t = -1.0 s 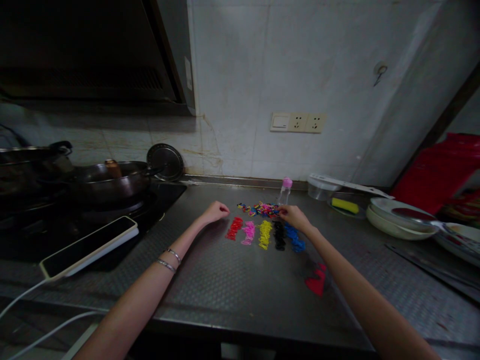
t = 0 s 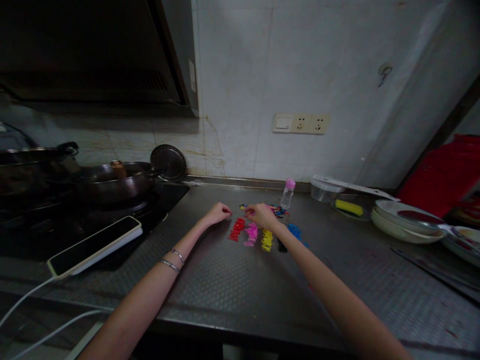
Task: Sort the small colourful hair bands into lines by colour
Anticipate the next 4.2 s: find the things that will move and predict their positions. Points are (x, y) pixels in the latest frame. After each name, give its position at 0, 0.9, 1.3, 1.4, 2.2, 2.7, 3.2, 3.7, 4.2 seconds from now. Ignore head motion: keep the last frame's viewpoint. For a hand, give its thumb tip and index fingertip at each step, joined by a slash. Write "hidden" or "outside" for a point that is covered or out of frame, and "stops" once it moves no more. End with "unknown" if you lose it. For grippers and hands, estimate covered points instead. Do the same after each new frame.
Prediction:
small yellow hair band: hidden hidden hidden hidden (239, 203) (249, 205) (270, 224) (264, 226) (265, 231)
left hand: (229, 215)/(232, 215) (229, 214)/(231, 214) (235, 209)/(237, 208) (238, 209)/(239, 208) (238, 202)/(238, 203) (248, 204)/(248, 205) (271, 225)/(271, 227) (263, 227)/(264, 229) (264, 233)/(266, 234)
right hand: (250, 216)/(245, 213) (300, 225)/(295, 222) (301, 227)/(296, 224) (301, 227)/(296, 224) (302, 225)/(296, 222) (290, 223)/(285, 219) (271, 231)/(267, 219) (279, 225)/(276, 219) (281, 227)/(277, 222)

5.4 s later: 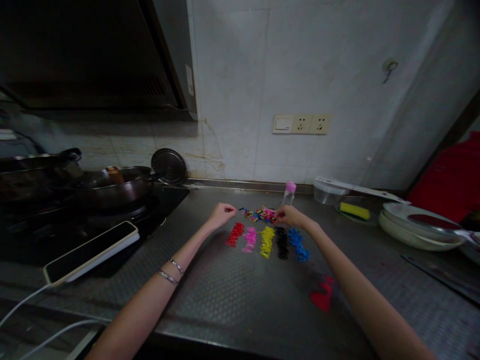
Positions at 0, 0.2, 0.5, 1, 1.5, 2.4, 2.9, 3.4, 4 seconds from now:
small red hair band: hidden (274, 219) (272, 218) (274, 211) (260, 210) (258, 212) (238, 219) (237, 224) hidden
small red hair band: hidden hidden hidden hidden hidden hidden (275, 217) (276, 213) (241, 217)
left hand: (236, 212)/(238, 214) (237, 213)/(239, 214) (237, 213)/(238, 214) (240, 212)/(241, 212) (260, 212)/(261, 212) (256, 213)/(257, 215) (237, 217)/(238, 219) (234, 220)/(232, 222) (231, 210)/(228, 213)
right hand: (279, 221)/(275, 222) (277, 223)/(273, 224) (277, 221)/(271, 222) (278, 216)/(273, 216) (267, 213)/(261, 213) (267, 214)/(261, 213) (280, 221)/(274, 221) (279, 218)/(274, 218) (248, 218)/(240, 218)

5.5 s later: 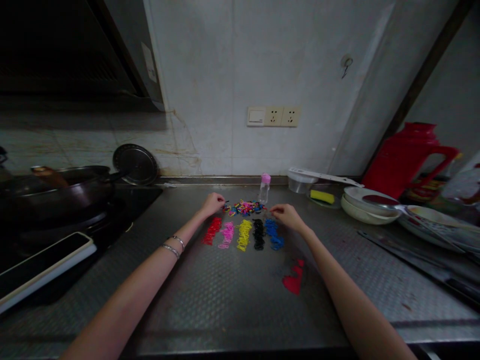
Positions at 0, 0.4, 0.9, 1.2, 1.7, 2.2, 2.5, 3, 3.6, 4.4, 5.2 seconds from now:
small black hair band: (225, 203) (256, 215) hidden hidden hidden hidden hidden hidden hidden hidden hidden
small black hair band: hidden hidden hidden hidden hidden hidden hidden hidden (220, 206) (222, 205) (260, 209)
left hand: (224, 203)/(226, 203) (253, 216)/(255, 218) (242, 206)/(244, 207) (231, 201)/(233, 202) (229, 203)/(232, 204) (227, 202)/(230, 203) (225, 200)/(227, 201) (221, 200)/(224, 201) (218, 206)/(221, 205) (221, 205)/(222, 205) (258, 210)/(260, 210)
right hand: (275, 213)/(269, 213) (274, 214)/(268, 214) (270, 212)/(264, 210) (264, 212)/(257, 210) (264, 214)/(256, 213) (257, 212)/(250, 212) (254, 214)/(247, 215) (255, 209)/(249, 209) (266, 212)/(258, 212) (267, 206)/(261, 207) (273, 204)/(268, 204)

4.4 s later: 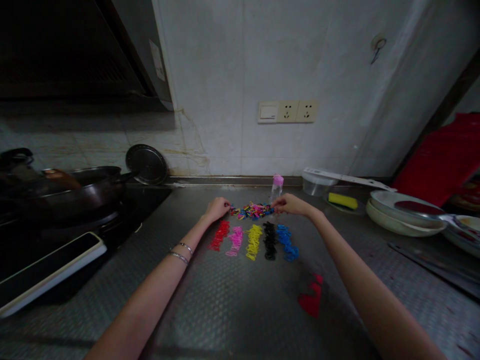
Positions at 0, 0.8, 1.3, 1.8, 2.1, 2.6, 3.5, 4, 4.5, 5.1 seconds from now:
small black hair band: (230, 207) (271, 213) (277, 219) hidden hidden hidden hidden hidden hidden hidden
small red hair band: hidden hidden hidden hidden hidden hidden (259, 207) (228, 218) (226, 221) hidden
left hand: (229, 207)/(231, 207) (269, 215)/(271, 214) (275, 220)/(277, 220) (234, 203)/(236, 204) (226, 197)/(228, 198) (224, 197)/(226, 199) (222, 199)/(224, 201) (222, 201)/(225, 204) (226, 206)/(229, 206) (228, 211)/(230, 210)
right hand: (279, 210)/(272, 210) (286, 207)/(280, 207) (282, 212)/(279, 212) (279, 213)/(278, 213) (280, 211)/(280, 212) (280, 213)/(280, 213) (261, 209)/(260, 212) (229, 219)/(230, 224) (228, 222)/(227, 226) (259, 202)/(259, 205)

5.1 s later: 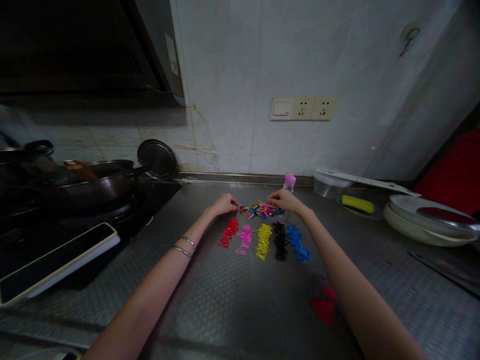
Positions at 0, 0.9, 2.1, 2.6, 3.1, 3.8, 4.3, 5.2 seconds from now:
small pink hair band: (239, 208) (240, 205) (249, 222) (249, 221) hidden hidden hidden hidden
small red hair band: hidden hidden hidden hidden (261, 209) (259, 209) (237, 214) hidden
left hand: (237, 208)/(239, 208) (237, 205)/(238, 206) (247, 225)/(252, 222) (246, 219)/(249, 219) (235, 202)/(237, 203) (231, 203)/(232, 205) (231, 203)/(232, 205) (235, 204)/(234, 201)
right hand: (270, 201)/(268, 204) (270, 204)/(267, 207) (265, 212)/(260, 212) (264, 212)/(261, 214) (263, 211)/(260, 213) (261, 211)/(260, 213) (240, 216)/(238, 217) (284, 220)/(282, 221)

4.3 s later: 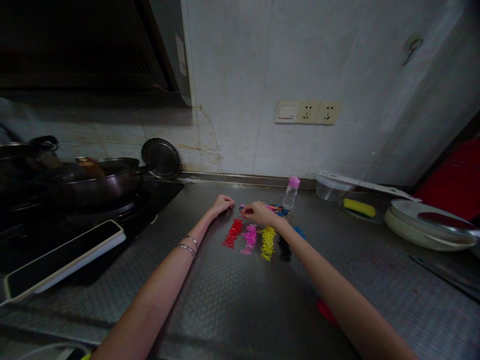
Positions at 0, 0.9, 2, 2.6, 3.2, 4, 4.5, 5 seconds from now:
small pink hair band: hidden (239, 205) (252, 221) hidden hidden hidden hidden hidden
small blue hair band: hidden hidden hidden hidden (267, 217) (290, 216) (296, 224) hidden
left hand: (235, 203)/(235, 206) (239, 205)/(238, 201) (250, 223)/(252, 224) (234, 213)/(237, 213) (229, 211)/(233, 211) (229, 211)/(232, 211) (231, 213)/(235, 212) (253, 218)/(251, 218)
right hand: (245, 216)/(242, 217) (288, 222)/(285, 223) (288, 222)/(285, 224) (286, 221)/(282, 221) (271, 220)/(265, 217) (295, 219)/(286, 216) (302, 226)/(294, 223) (305, 225)/(297, 223)

